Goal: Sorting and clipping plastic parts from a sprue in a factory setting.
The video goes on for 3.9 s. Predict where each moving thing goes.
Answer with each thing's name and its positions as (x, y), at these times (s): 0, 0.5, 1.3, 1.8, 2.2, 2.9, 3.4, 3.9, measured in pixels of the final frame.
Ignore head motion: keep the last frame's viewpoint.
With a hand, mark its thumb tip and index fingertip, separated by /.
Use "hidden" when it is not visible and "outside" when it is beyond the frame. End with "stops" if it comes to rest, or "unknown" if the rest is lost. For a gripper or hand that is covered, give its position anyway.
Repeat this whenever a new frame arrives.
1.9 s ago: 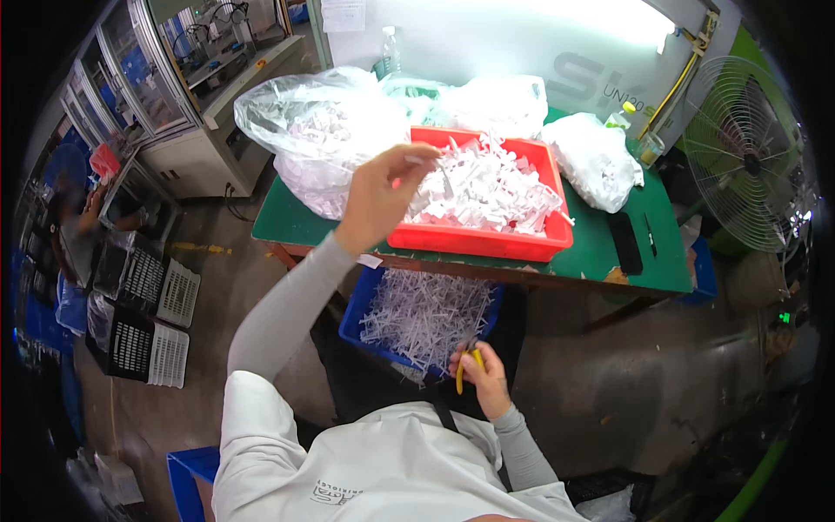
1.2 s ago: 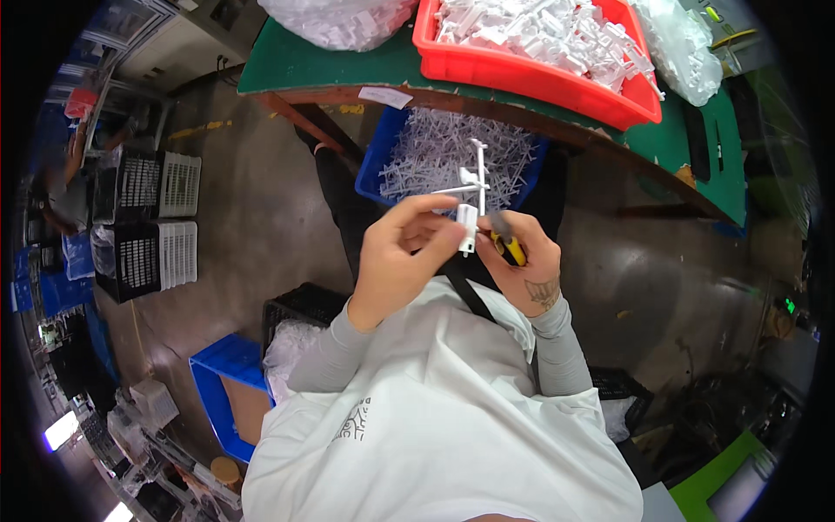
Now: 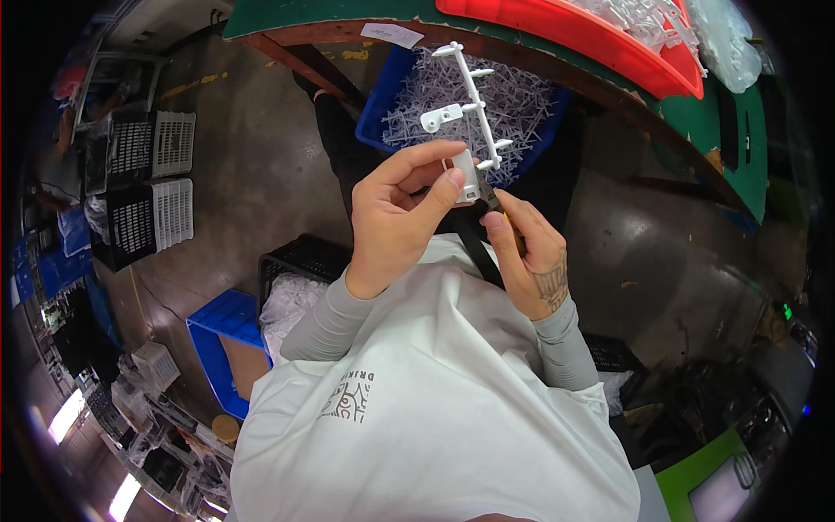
yellow-handled cutting pliers: (493, 204) (473, 201) (497, 194) (500, 193) (495, 173) (521, 187) (515, 190) (597, 192)
white plastic sprue with parts: (475, 107) (456, 112) (485, 128) (492, 136) (493, 122) hidden hidden hidden
left hand: (457, 175)/(459, 143) (437, 125)/(434, 121) (457, 154)/(461, 137) (465, 159)/(474, 149) (465, 150)/(471, 145) (359, 16)/(357, 11) unknown
right hand: (490, 218)/(491, 195) (475, 220)/(474, 202) (493, 205)/(512, 162) (495, 206)/(511, 168) (491, 192)/(498, 163) (515, 188)/(509, 199) (503, 190)/(504, 192) (580, 182)/(579, 183)

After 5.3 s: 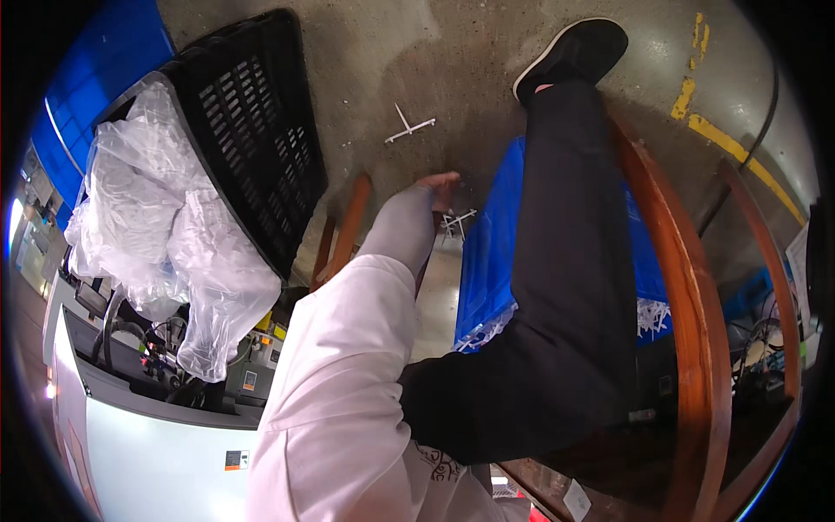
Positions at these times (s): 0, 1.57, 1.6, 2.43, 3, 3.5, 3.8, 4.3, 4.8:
yellow-handled cutting pliers: hidden hidden hidden (562, 363) (522, 323) (543, 339) (559, 364) (459, 399) (456, 414)
bunch of bare white sprue scraps: (451, 222) (416, 100) (416, 99) (358, 115) (382, 87) (603, 316) hidden hidden hidden
left hand: (450, 184)/(456, 188) (429, 111)/(429, 96) (430, 110)/(428, 96) (352, 131)/(362, 115) (384, 100)/(385, 77) (570, 318)/(608, 314) (512, 254)/(544, 239) (519, 489)/(529, 486) (560, 513)/(569, 515)
right hand: (483, 315)/(509, 308) (485, 328)/(526, 329) (483, 326)/(526, 327) (569, 350)/(585, 351) (507, 312)/(532, 320) (535, 328)/(539, 332) (564, 363)/(574, 356) (469, 401)/(468, 388) (455, 422)/(464, 406)

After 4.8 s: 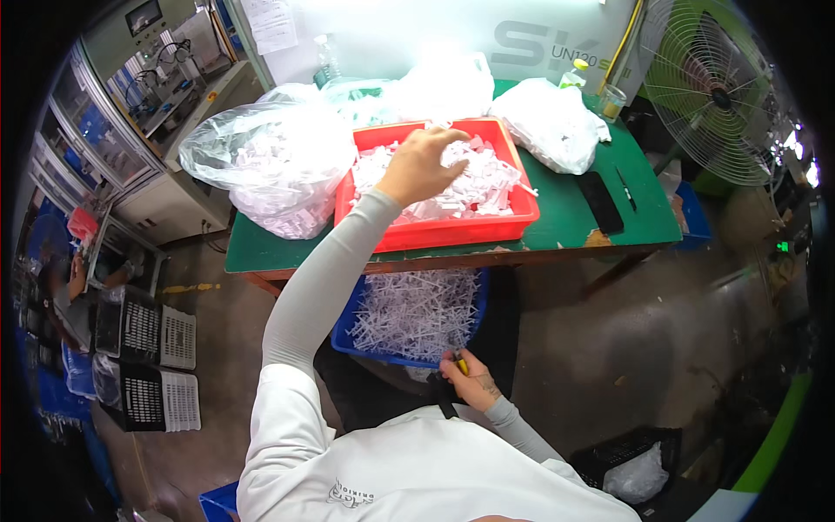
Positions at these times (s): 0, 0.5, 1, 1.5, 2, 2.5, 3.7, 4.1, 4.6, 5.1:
yellow-handled cutting pliers: (459, 361) (471, 361) (481, 312) (445, 349) (417, 362) (416, 362) (421, 355) (426, 363) (413, 317) (457, 339)
white plastic sprue with parts: hidden (438, 123) (438, 290) (367, 299) (394, 310) (390, 311) (409, 323) (411, 324) (402, 309) hidden
left hand: (467, 163)/(467, 143) (433, 115)/(425, 110) (424, 336)/(437, 324) (386, 339)/(379, 328) (391, 353)/(388, 339) (386, 348)/(386, 338) (395, 345)/(401, 351) (394, 345)/(406, 353) (395, 311)/(396, 319) (251, 112)/(248, 116)
right hand: (445, 364)/(445, 359) (455, 362)/(455, 357) (459, 316)/(466, 308) (442, 349)/(431, 342) (424, 365)/(417, 364) (420, 367)/(419, 367) (427, 357)/(432, 349) (429, 358)/(428, 354) (415, 320)/(414, 324) (453, 309)/(454, 303)

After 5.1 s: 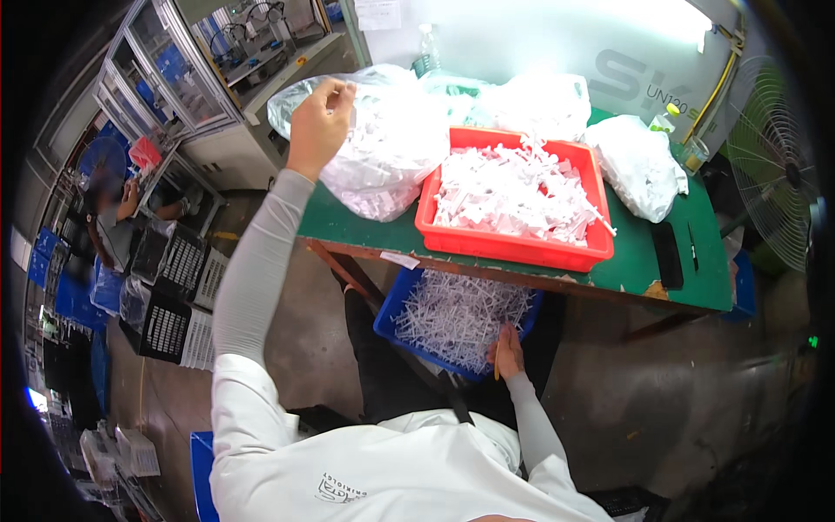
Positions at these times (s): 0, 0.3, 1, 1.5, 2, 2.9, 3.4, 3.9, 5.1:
yellow-handled cutting pliers: (498, 359) (517, 379) (505, 372) (503, 398) (505, 394) (520, 349) (492, 350) (481, 354) (481, 349)
white plastic sprue with parts: hidden hidden hidden hidden (551, 157) (504, 263) (492, 294) (482, 302) (480, 319)
left hand: (354, 90)/(350, 92) (372, 56)/(362, 55) (491, 129)/(495, 119) (550, 172)/(554, 165) (550, 155)/(543, 143) (490, 305)/(484, 282) (474, 332)/(470, 318) (462, 317)/(462, 312) (462, 334)/(473, 337)
right hand: (504, 329)/(505, 323) (527, 356)/(523, 352) (511, 357)/(503, 354) (511, 374)/(497, 372) (518, 375)/(499, 372) (530, 344)/(510, 332) (491, 357)/(488, 347) (483, 360)/(481, 357) (483, 358)/(489, 337)

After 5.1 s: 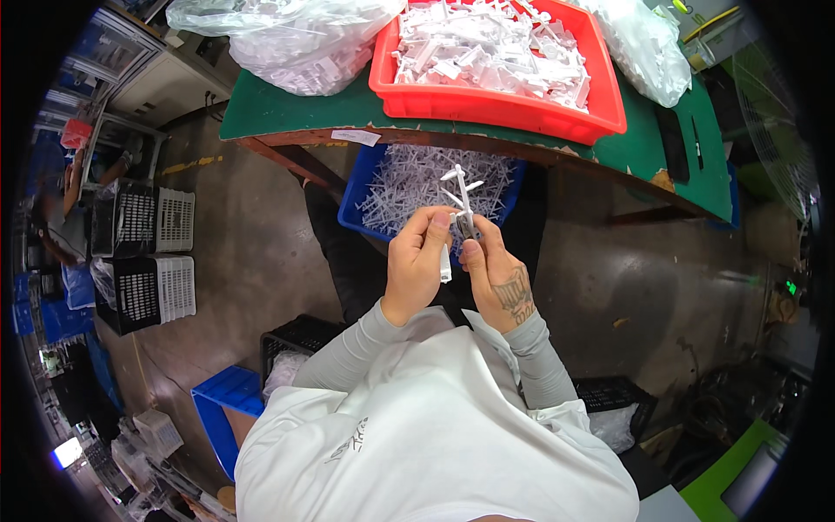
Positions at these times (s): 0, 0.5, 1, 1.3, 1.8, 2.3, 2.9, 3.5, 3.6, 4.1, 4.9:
yellow-handled cutting pliers: (467, 231) (466, 236) (464, 237) (463, 234) (461, 218) (474, 231) (484, 239) (459, 250) (464, 252) (467, 253) (493, 242)
white plastic sprue with parts: hidden hidden hidden hidden hidden hidden (538, 2) (538, 2) outside outside outside
left hand: (441, 214)/(455, 216) (438, 214)/(456, 220) (437, 215)/(455, 221) (439, 214)/(454, 220) (411, 184)/(421, 186) outside outside outside outside outside (406, 24)/(395, 9)
right hand: (471, 242)/(474, 215) (470, 245)/(466, 231) (468, 245)/(464, 234) (468, 243)/(467, 231) (462, 225)/(464, 215) (469, 228)/(483, 213) (472, 234)/(479, 221) (449, 252)/(447, 235) (455, 255)/(454, 241) (457, 251)/(455, 237) (477, 231)/(471, 213)

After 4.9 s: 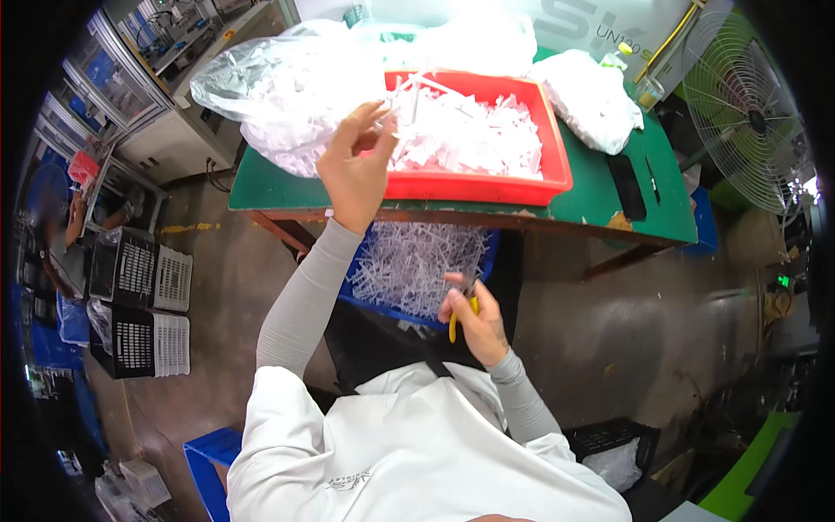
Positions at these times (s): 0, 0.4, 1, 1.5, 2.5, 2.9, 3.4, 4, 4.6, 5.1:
yellow-handled cutting pliers: (466, 301) (474, 265) (489, 286) (432, 315) (421, 312) (416, 315) (421, 304) (422, 308) (423, 305) (445, 278)
white plastic sprue with parts: (415, 94) (422, 66) (431, 240) (421, 252) (409, 263) (405, 267) (418, 271) (417, 277) (422, 279) hidden
left hand: (385, 120)/(376, 106) (390, 119)/(396, 102) (420, 294)/(425, 287) (402, 299)/(419, 294) (403, 298)/(416, 297) (383, 274)/(395, 279) (394, 289)/(404, 296) (396, 296)/(409, 305) (400, 294)/(412, 311) (318, 195)/(329, 198)
right hand: (451, 293)/(446, 278) (463, 257)/(454, 247) (485, 289)/(471, 285) (437, 320)/(430, 323) (424, 316)/(426, 321) (418, 320)/(423, 326) (427, 312)/(430, 288) (427, 316)/(425, 300) (425, 313)/(426, 305) (431, 276)/(447, 255)

